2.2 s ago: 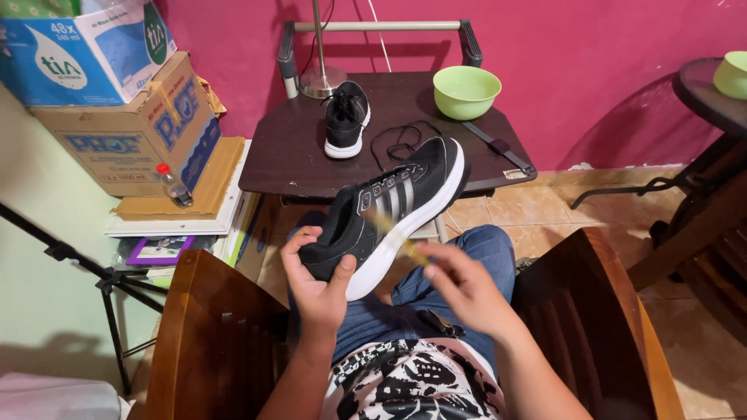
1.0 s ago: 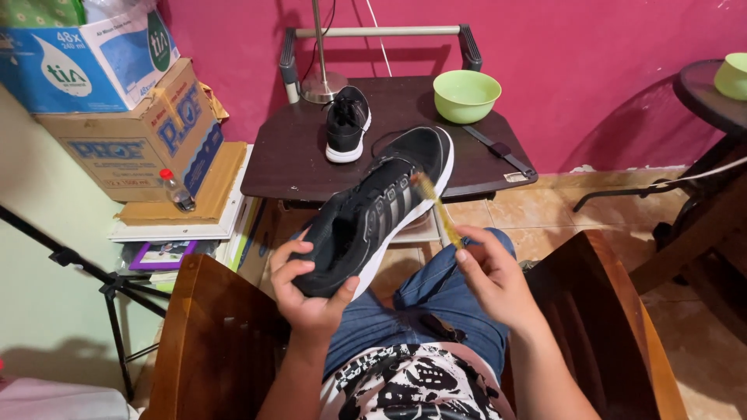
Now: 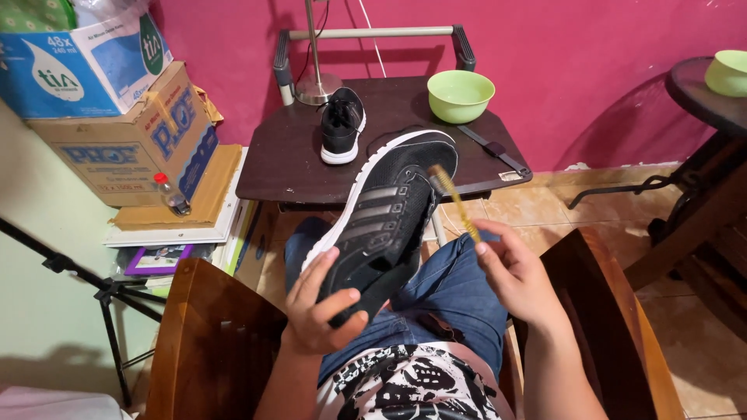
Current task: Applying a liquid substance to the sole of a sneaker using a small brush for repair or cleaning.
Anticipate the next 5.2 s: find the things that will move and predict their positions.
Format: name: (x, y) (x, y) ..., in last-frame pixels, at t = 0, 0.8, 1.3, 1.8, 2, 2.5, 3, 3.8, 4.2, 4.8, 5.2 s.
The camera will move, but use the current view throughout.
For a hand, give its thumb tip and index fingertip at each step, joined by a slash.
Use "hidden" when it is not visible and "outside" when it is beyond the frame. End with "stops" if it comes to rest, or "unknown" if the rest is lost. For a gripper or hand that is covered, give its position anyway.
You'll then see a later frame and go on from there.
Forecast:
black unlaced sneaker with white sole: (383, 224) (392, 228) (395, 231) (396, 228) (394, 228) (404, 231) (396, 226) (379, 215) (374, 215) (367, 211) (366, 209)
yellow toothbrush: (459, 205) (453, 210) (462, 214) (446, 235) (435, 259) (436, 264) (447, 233) (397, 237) (408, 221) (419, 215) (397, 238)
left hand: (386, 301)/(367, 309) (373, 311)/(378, 317) (377, 305)/(382, 312) (381, 306)/(389, 312) (382, 308)/(389, 315) (387, 306)/(396, 316) (378, 299)/(382, 305) (360, 270)/(316, 267) (342, 256)/(308, 250) (324, 252)/(300, 250) (316, 251)/(298, 250)
right hand: (479, 249)/(470, 224) (481, 252)/(473, 230) (495, 249)/(485, 232) (484, 265)/(466, 245) (478, 283)/(462, 267) (485, 284)/(463, 268) (480, 262)/(464, 242) (421, 268)/(414, 251) (429, 259)/(422, 240) (438, 250)/(432, 233) (426, 262)/(417, 247)

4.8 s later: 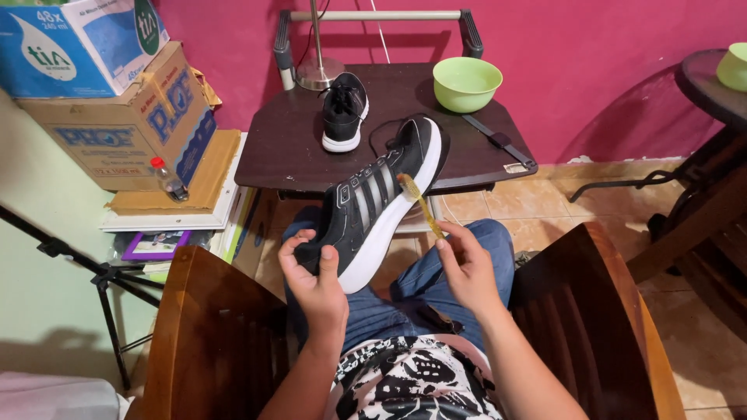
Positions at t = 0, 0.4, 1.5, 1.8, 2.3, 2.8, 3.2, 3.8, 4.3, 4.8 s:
yellow toothbrush: (424, 208) (401, 231) (471, 200) (475, 193) (444, 225) (450, 215) (473, 194) (460, 194) (431, 210) (398, 241)
left hand: (327, 244)/(302, 241) (318, 243)/(299, 241) (300, 239)/(303, 236) (307, 239)/(311, 238) (297, 231)/(307, 231) (291, 227)/(305, 228) (298, 227)/(310, 230) (299, 237)/(304, 233) (305, 241)/(296, 238) (308, 244)/(291, 239)
right hand: (443, 244)/(437, 227) (431, 256)/(422, 241) (489, 230)/(488, 211) (492, 226)/(491, 207) (462, 249)/(459, 232) (466, 242)/(464, 224) (483, 228)/(482, 210) (475, 235)/(474, 215) (456, 243)/(449, 226) (418, 266)/(408, 251)

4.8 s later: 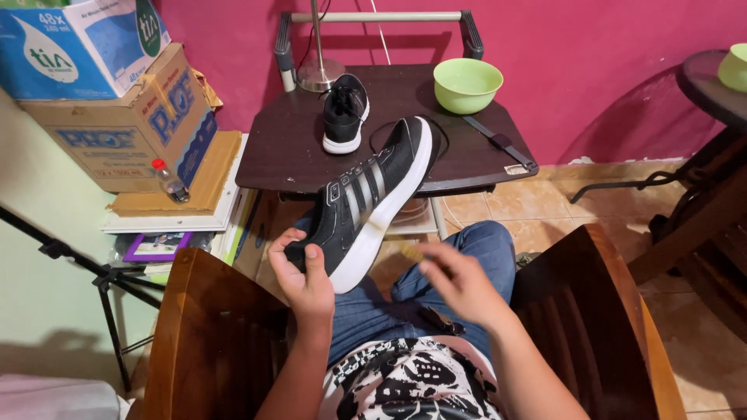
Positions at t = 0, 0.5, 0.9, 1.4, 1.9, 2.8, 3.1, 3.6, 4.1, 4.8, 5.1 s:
black unlaced sneaker with white sole: (366, 203) (374, 213) (369, 217) (362, 211) (378, 215) (383, 227) (392, 223) (373, 218) (371, 218) (347, 209) (340, 204)
yellow toothbrush: (399, 243) (415, 216) (412, 217) (371, 253) (381, 248) (416, 227) (432, 216) (426, 211) (399, 243) (416, 228) (405, 244)
left hand: (309, 245)/(292, 240) (324, 251)/(308, 244) (340, 246)/(317, 243) (319, 240)/(304, 237) (316, 242)/(315, 237) (378, 254)/(353, 238) (417, 290)/(353, 218) (394, 273)/(327, 210) (394, 282)/(333, 209) (384, 271)/(356, 219) (380, 261)/(358, 222)
right hand: (420, 268)/(409, 252) (436, 253)/(430, 234) (435, 255)/(426, 239) (391, 279)/(384, 259) (412, 271)/(400, 257) (400, 272)/(413, 254) (419, 258)/(421, 248) (437, 243)/(419, 238) (426, 258)/(424, 257) (448, 249)/(444, 248) (441, 261)/(438, 259)

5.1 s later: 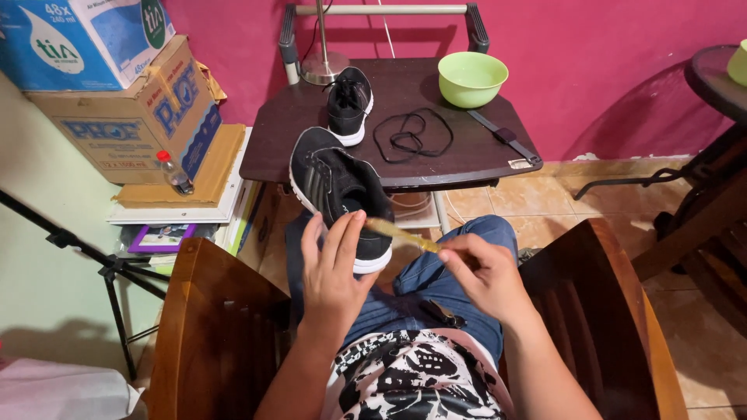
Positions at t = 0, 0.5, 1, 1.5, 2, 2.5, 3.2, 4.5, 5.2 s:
black unlaced sneaker with white sole: (343, 196) (356, 203) (382, 225) (367, 237) (320, 226) (325, 227) (348, 221) (420, 213) (385, 204)
yellow toothbrush: (407, 237) (418, 225) (426, 223) (418, 228) (399, 236) (405, 232) (455, 190) (481, 223) (442, 234)
left hand: (382, 254)/(361, 213) (389, 264)/(351, 214) (403, 290)/(343, 207) (404, 279)/(329, 213) (394, 252)/(353, 251) (396, 255)/(359, 256) (397, 266)/(364, 238) (426, 270)/(409, 255) (369, 280)/(388, 287)
right hand: (443, 254)/(440, 252) (445, 248)/(442, 246) (446, 242)/(444, 241) (444, 243)/(441, 244) (434, 254)/(433, 251) (440, 258)/(442, 254) (479, 218)/(477, 219) (443, 263)/(462, 219) (473, 239)/(478, 241)

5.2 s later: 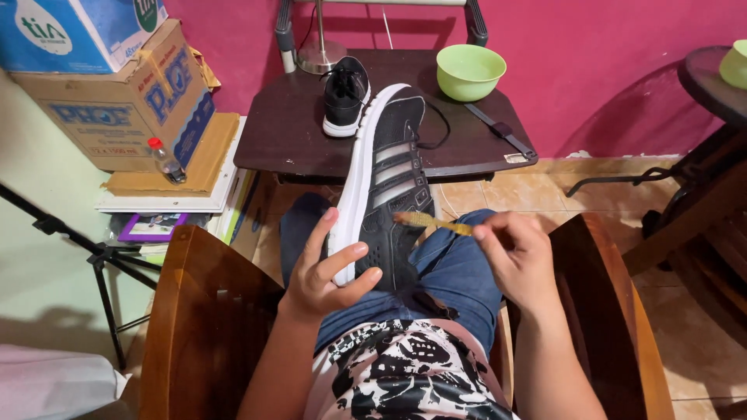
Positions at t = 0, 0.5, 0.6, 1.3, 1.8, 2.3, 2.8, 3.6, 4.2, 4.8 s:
black unlaced sneaker with white sole: (383, 192) (391, 200) (390, 198) (395, 207) (398, 206) (396, 211) (403, 211) (399, 211) (398, 207) (385, 202)
yellow toothbrush: (439, 224) (424, 245) (435, 221) (433, 226) (430, 241) (433, 255) (434, 262) (434, 236) (439, 237) (432, 227)
left hand: (366, 268)/(385, 275) (363, 265)/(380, 273) (360, 261)/(378, 267) (377, 260)/(372, 260) (374, 261)/(379, 263) (382, 274)/(382, 266) (381, 284)/(381, 273) (387, 278)/(380, 267) (387, 270)/(403, 280) (391, 261)/(392, 268)
right hand: (469, 230)/(475, 231) (453, 243)/(456, 243) (470, 228)/(472, 231) (466, 234)/(468, 237) (462, 240)/(465, 240) (463, 252)/(466, 252) (460, 256)/(462, 255) (466, 239)/(467, 239) (476, 238)/(483, 236) (471, 223)/(489, 222)

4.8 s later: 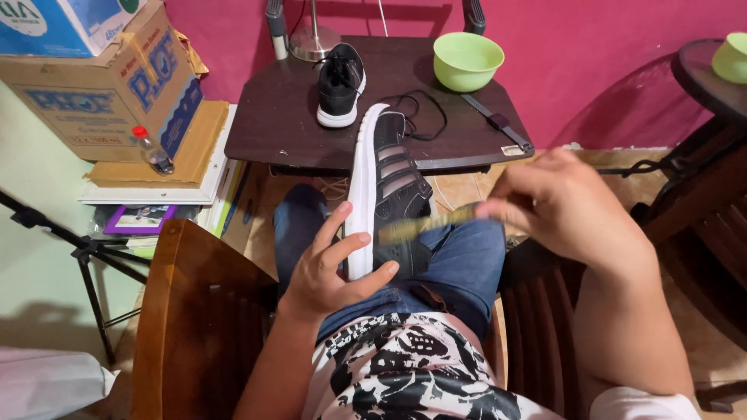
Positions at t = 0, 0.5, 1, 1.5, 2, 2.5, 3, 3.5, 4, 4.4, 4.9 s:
black unlaced sneaker with white sole: (385, 196) (387, 196) (374, 189) (379, 186) (395, 193) (394, 199) (371, 190) (364, 193) (374, 195) (361, 193) (373, 200)
yellow toothbrush: (434, 222) (445, 222) (442, 182) (430, 221) (415, 222) (424, 236) (438, 247) (413, 230) (425, 209) (464, 177) (397, 236)
left hand: (391, 256)/(392, 264) (386, 255)/(393, 267) (373, 275)/(390, 290) (371, 266)/(393, 287) (386, 297)/(402, 304) (378, 270)/(400, 295) (351, 277)/(367, 297) (333, 283)/(364, 292) (371, 275)/(356, 279) (370, 249)/(323, 250) (384, 246)/(339, 232)
right hand: (475, 219)/(494, 217) (489, 222)/(502, 213) (483, 191)/(487, 186) (476, 223)/(486, 219) (462, 225)/(481, 218) (475, 243)/(485, 227) (480, 245)/(482, 243) (449, 234)/(450, 234) (462, 218)/(459, 218) (496, 200)/(497, 206) (429, 237)/(435, 237)

